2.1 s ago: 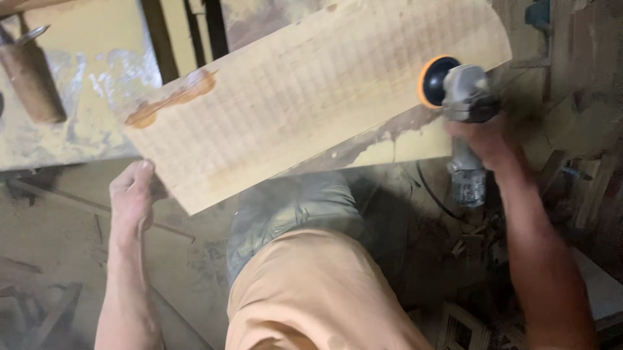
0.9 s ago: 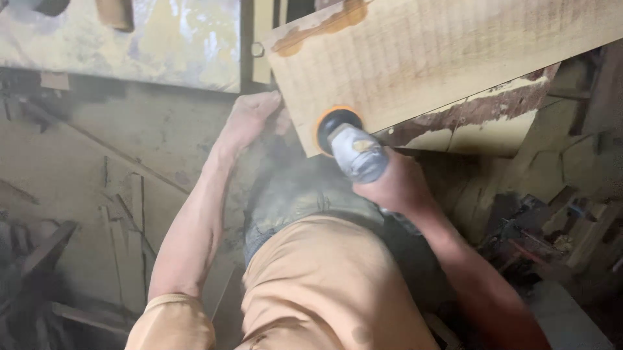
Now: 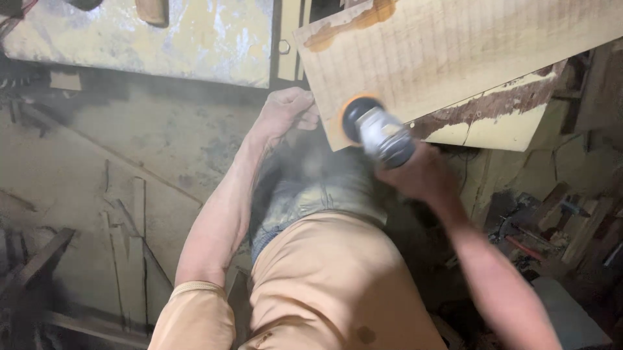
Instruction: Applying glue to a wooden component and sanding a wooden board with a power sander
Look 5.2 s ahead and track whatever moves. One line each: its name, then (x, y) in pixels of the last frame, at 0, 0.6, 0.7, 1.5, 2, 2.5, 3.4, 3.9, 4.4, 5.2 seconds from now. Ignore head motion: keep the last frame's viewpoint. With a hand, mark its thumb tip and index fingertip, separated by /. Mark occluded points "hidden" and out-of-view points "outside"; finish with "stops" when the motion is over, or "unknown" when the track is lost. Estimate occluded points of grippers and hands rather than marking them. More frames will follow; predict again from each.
light wooden board with curved end: (475, 41) (476, 42) (477, 40) (474, 40) (473, 29) (474, 31) (474, 33) (478, 39) (479, 28) (477, 32)
gray power sander with orange-rimmed pad: (394, 151) (380, 156) (398, 144) (564, 38) (466, 75) (378, 121) (493, 55) (611, 17) (443, 92) (386, 147)
left hand: (314, 97)/(317, 104) (314, 99)/(317, 106) (313, 98)/(317, 105) (308, 101)/(314, 105) (311, 100)/(315, 106) (315, 108)/(320, 107) (311, 112)/(319, 111) (318, 113)/(323, 114) (314, 114)/(325, 111) (319, 115)/(321, 119)
right hand: (373, 176)/(396, 159) (359, 169)/(376, 146) (378, 159)/(396, 142) (531, 53)/(542, 43) (444, 97)/(458, 87) (364, 147)/(382, 125) (460, 77)/(483, 61) (574, 33)/(583, 26) (422, 119)/(440, 101) (362, 166)/(386, 148)

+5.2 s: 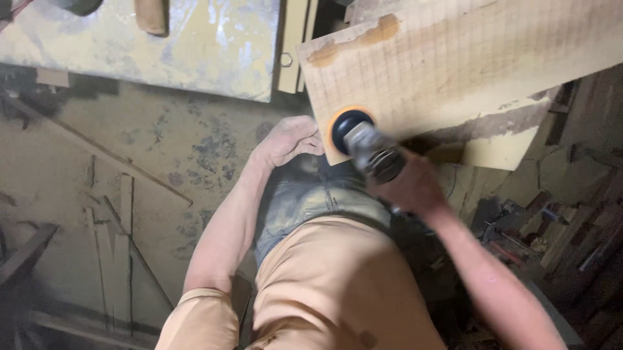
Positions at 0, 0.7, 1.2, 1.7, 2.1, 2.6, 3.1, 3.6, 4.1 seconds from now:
light wooden board with curved end: (477, 56) (476, 62) (467, 59) (451, 64) (446, 66) (452, 59) (476, 55) (402, 91) (369, 100)
gray power sander with orange-rimmed pad: (384, 164) (515, 99) (613, 59) outside outside (612, 66) (538, 90) (458, 138) (582, 106)
left hand: (318, 127)/(320, 131) (311, 114)/(308, 100) (338, 96)/(311, 79) (337, 98)/(304, 89) (336, 97)/(300, 90) (334, 99)/(305, 87) (340, 94)/(313, 77) (268, 131)/(250, 122) (239, 138)/(233, 146)
right hand: (360, 182)/(384, 164) (488, 113)/(502, 104) (572, 79)/(582, 73) outside outside (585, 82)/(589, 81) (513, 111)/(517, 107) (448, 159)/(454, 150) (546, 118)/(556, 114)

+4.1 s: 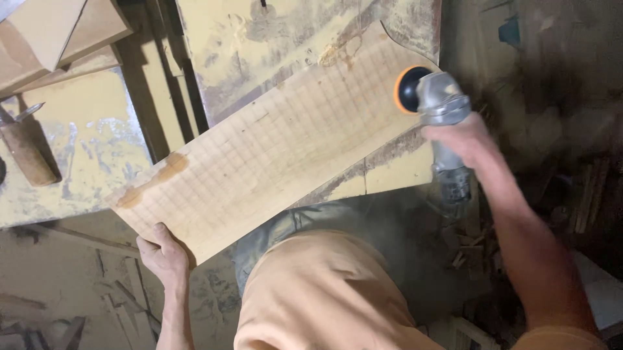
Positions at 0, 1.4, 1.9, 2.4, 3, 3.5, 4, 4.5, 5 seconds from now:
gray power sander with orange-rimmed pad: (444, 117) (307, 181) (361, 81) (412, 56) (384, 61) (342, 84) (282, 123) (364, 75) (398, 59)
left hand: (158, 229)/(158, 235) (168, 223)/(161, 235) (170, 222)/(162, 235) (168, 224)/(162, 235) (171, 223)/(163, 234) (169, 221)/(161, 234) (171, 220)/(162, 233) (170, 222)/(162, 235) (164, 223)/(160, 232)
right hand: (415, 137)/(429, 127) (294, 201)/(314, 184) (338, 106)/(354, 99) (384, 80)/(400, 69) (353, 82)/(375, 70) (317, 117)/(336, 105) (268, 149)/(293, 138) (344, 100)/(358, 89) (379, 83)/(384, 71)

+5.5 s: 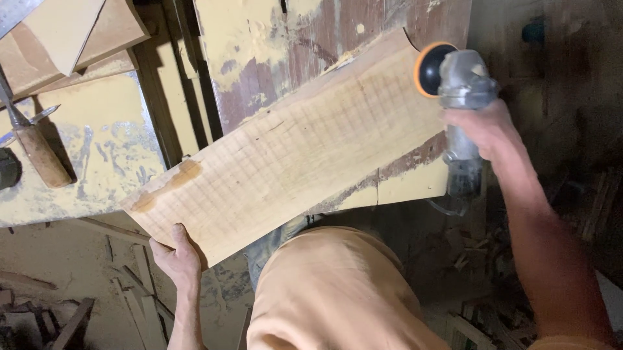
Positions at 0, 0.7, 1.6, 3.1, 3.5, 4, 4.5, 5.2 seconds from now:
gray power sander with orange-rimmed pad: (465, 101) (400, 110) (288, 168) (402, 124) (320, 169) (307, 184) (381, 139) (435, 115)
left hand: (176, 226)/(174, 238) (181, 224)/(175, 232) (191, 225)/(174, 233) (191, 223)/(173, 228) (190, 225)/(173, 231) (192, 225)/(174, 231) (191, 228)/(164, 224) (191, 228)/(160, 223)
right hand: (440, 119)/(448, 109) (379, 132)/(394, 121) (272, 194)/(301, 175) (377, 141)/(395, 132) (298, 195)/(326, 179) (291, 208)/(316, 191) (356, 160)/(378, 151) (408, 130)/(424, 122)

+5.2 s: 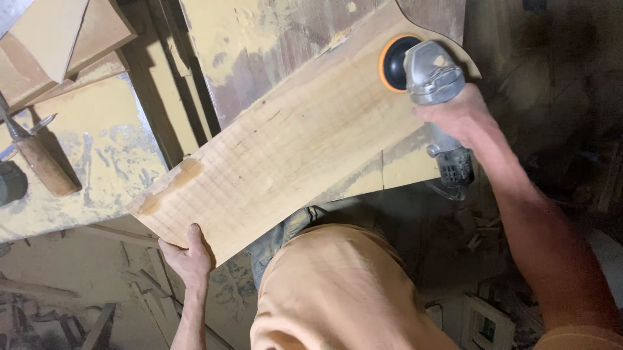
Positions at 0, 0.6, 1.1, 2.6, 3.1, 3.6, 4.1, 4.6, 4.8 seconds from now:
light wooden board with curved end: (298, 141) (299, 136) (305, 136) (321, 127) (362, 115) (352, 123) (356, 117) (347, 121) (342, 125)
gray power sander with orange-rimmed pad: (437, 92) (481, 86) (391, 138) (476, 64) (313, 148) (343, 111) (438, 47) (330, 122) (301, 135)
left hand: (198, 227)/(168, 225) (193, 226)/(177, 227) (198, 225)/(180, 226) (228, 218)/(214, 229) (270, 204)/(245, 206) (272, 209)/(250, 203) stops
right hand: (409, 111)/(426, 101) (456, 105)/(462, 95) (371, 159)/(387, 147) (454, 86)/(458, 75) (301, 178)/(324, 162) (323, 142)/(346, 122) (408, 67)/(415, 60) (307, 154)/(338, 121) (290, 167)/(311, 143)

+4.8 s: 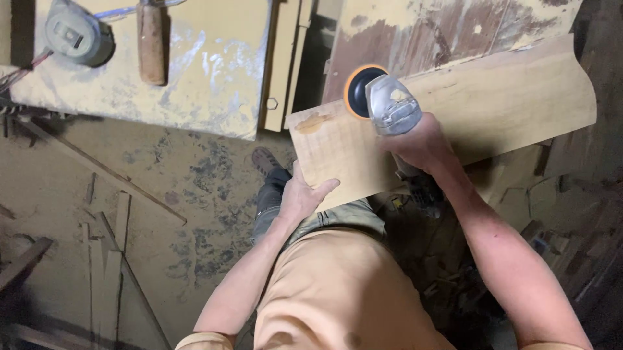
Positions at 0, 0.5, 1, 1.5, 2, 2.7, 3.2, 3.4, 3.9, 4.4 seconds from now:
light wooden board with curved end: (443, 122) (440, 126) (436, 127) (443, 125) (444, 123) (447, 122) (443, 122) (442, 121) (437, 128) (434, 130)
gray power sander with orange-rimmed pad: (397, 119) (342, 136) (350, 139) (444, 114) (543, 93) (466, 116) (431, 127) (414, 130) (358, 148) (339, 162)
right hand: (378, 143)/(397, 130) (322, 163)/(346, 146) (338, 167)/(355, 148) (421, 135)/(441, 121) (516, 102)/(520, 99) (443, 134)/(459, 121) (408, 148)/(426, 133) (390, 146)/(411, 133) (333, 176)/(363, 157) (321, 188)/(345, 167)

